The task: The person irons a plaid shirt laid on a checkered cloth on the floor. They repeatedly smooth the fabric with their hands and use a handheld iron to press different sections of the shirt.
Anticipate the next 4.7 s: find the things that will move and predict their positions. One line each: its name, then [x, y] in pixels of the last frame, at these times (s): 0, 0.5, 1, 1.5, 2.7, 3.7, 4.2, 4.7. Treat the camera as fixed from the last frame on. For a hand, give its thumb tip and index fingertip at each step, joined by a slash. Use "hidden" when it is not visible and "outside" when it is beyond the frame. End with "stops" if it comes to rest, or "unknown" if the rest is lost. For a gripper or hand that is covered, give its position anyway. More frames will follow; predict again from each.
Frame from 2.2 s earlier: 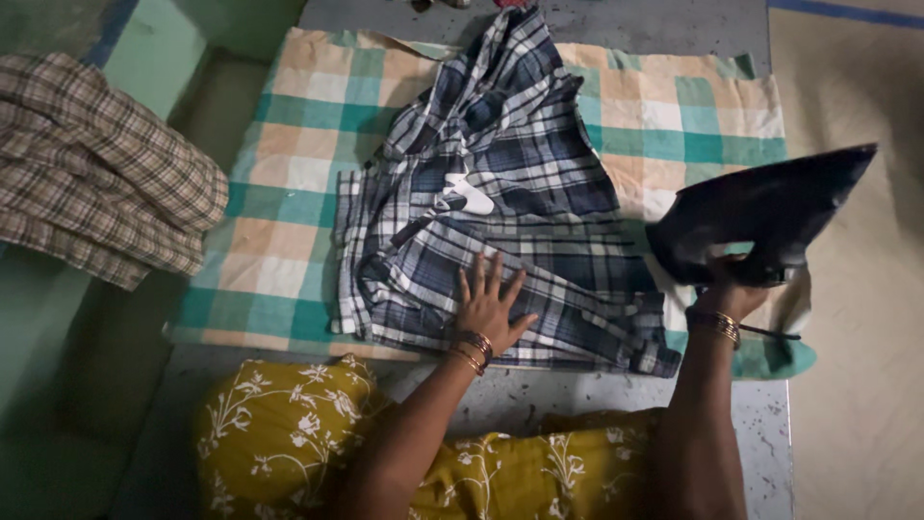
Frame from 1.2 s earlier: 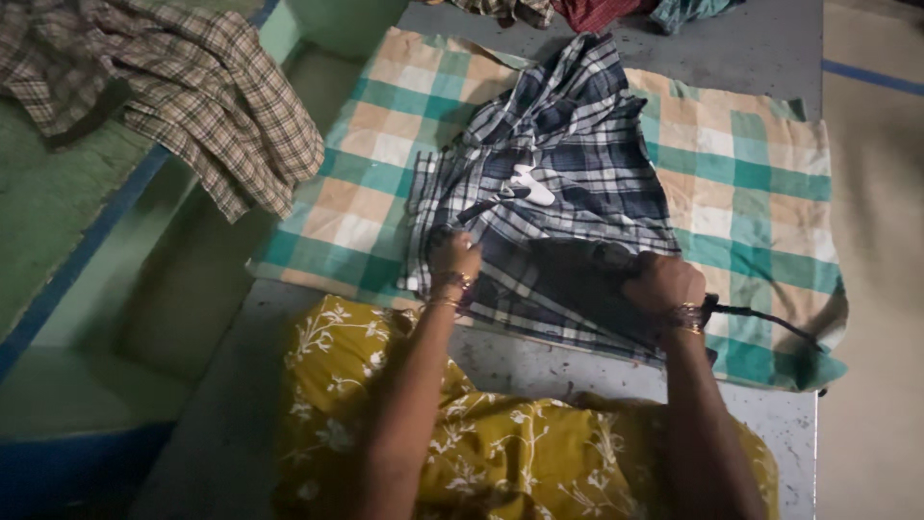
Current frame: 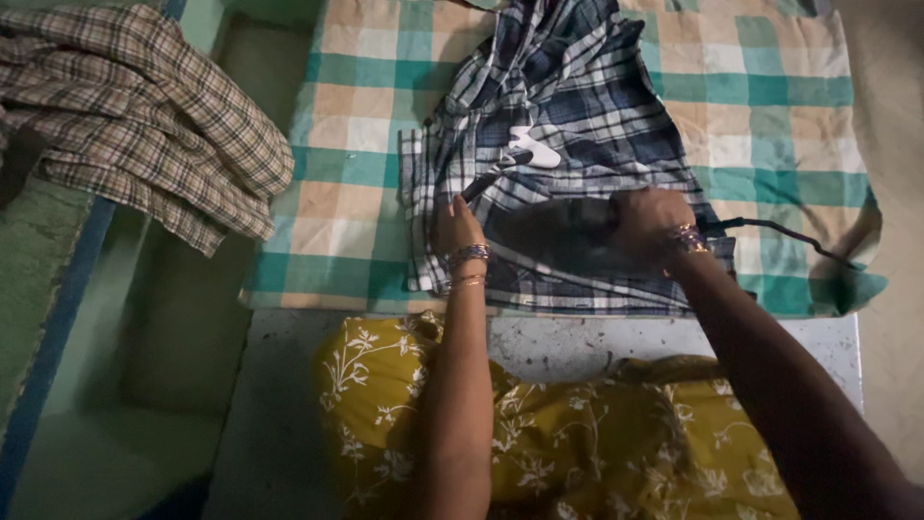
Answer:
black electric iron: [580, 234] [579, 226] [574, 221] [584, 208] [563, 255] [556, 262] [623, 279] [560, 223]
left hand: [457, 194]/[457, 205] [458, 193]/[461, 203] [459, 191]/[467, 205] [454, 198]/[457, 210] [409, 208]/[432, 211] [401, 207]/[429, 205] [418, 199]/[451, 202] [452, 194]/[456, 211]
right hand: [603, 231]/[622, 217] [601, 224]/[615, 210] [598, 215]/[613, 205] [597, 214]/[617, 209] [578, 265]/[603, 248] [568, 260]/[590, 252] [632, 274]/[653, 259] [572, 217]/[596, 214]

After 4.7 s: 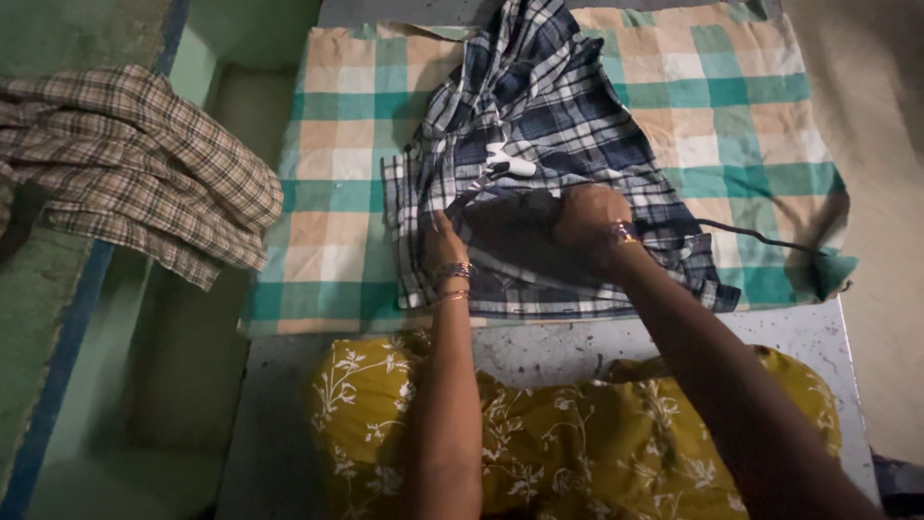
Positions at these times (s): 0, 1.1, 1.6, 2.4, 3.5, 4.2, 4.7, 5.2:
black electric iron: [541, 231] [567, 230] [575, 204] [559, 207] [687, 247] [658, 257] [540, 258] [586, 265]
left hand: [440, 212]/[447, 229] [455, 208]/[464, 228] [457, 210]/[465, 233] [442, 208]/[457, 237] [446, 210]/[453, 228] [479, 208]/[468, 194] [440, 199]/[453, 207] [436, 209]/[443, 208]
right hand: [551, 224]/[576, 219] [583, 222]/[607, 216] [592, 196]/[602, 189] [574, 210]/[588, 195] [707, 250]/[729, 242] [670, 262]/[694, 247] [549, 252]/[568, 245] [612, 270]/[632, 256]

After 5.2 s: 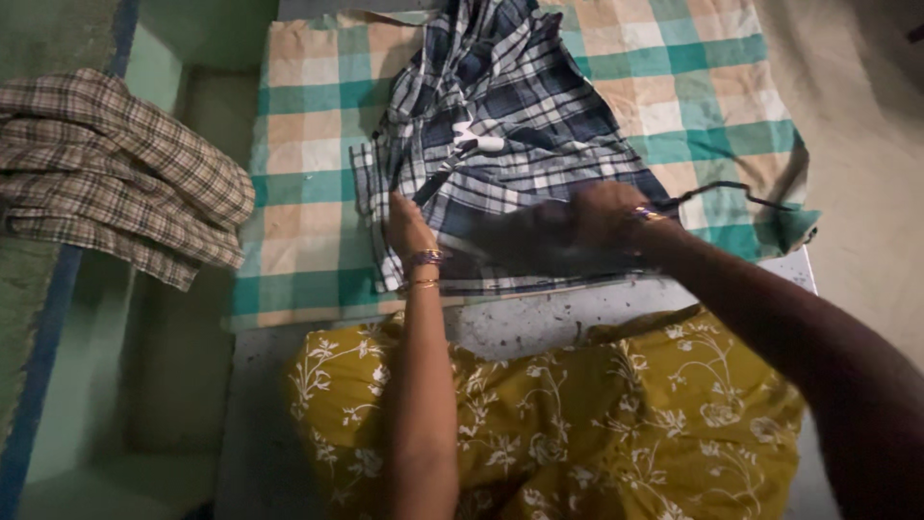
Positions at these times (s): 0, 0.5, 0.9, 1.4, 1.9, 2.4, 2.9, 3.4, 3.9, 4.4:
black electric iron: [546, 238] [686, 224] [641, 220] [530, 184] [627, 200] [728, 97] [712, 2] [716, 33] [729, 64] [730, 66]
left hand: [397, 197]/[407, 195] [441, 201]/[440, 222] [416, 192]/[431, 205] [419, 190]/[438, 201] [439, 195]/[428, 185] [523, 201]/[499, 182] [596, 261]/[584, 217] [600, 270]/[597, 225] [555, 230]/[537, 191] [578, 241]/[570, 203]
right hand: [570, 241]/[590, 225] [700, 230]/[722, 224] [661, 222]/[671, 211] [545, 187]/[559, 177] [640, 208]/[656, 202] [763, 132]/[772, 129] [724, 63]/[731, 62] [719, 91]/[731, 91] [715, 114]/[733, 113] [709, 114]/[727, 113]

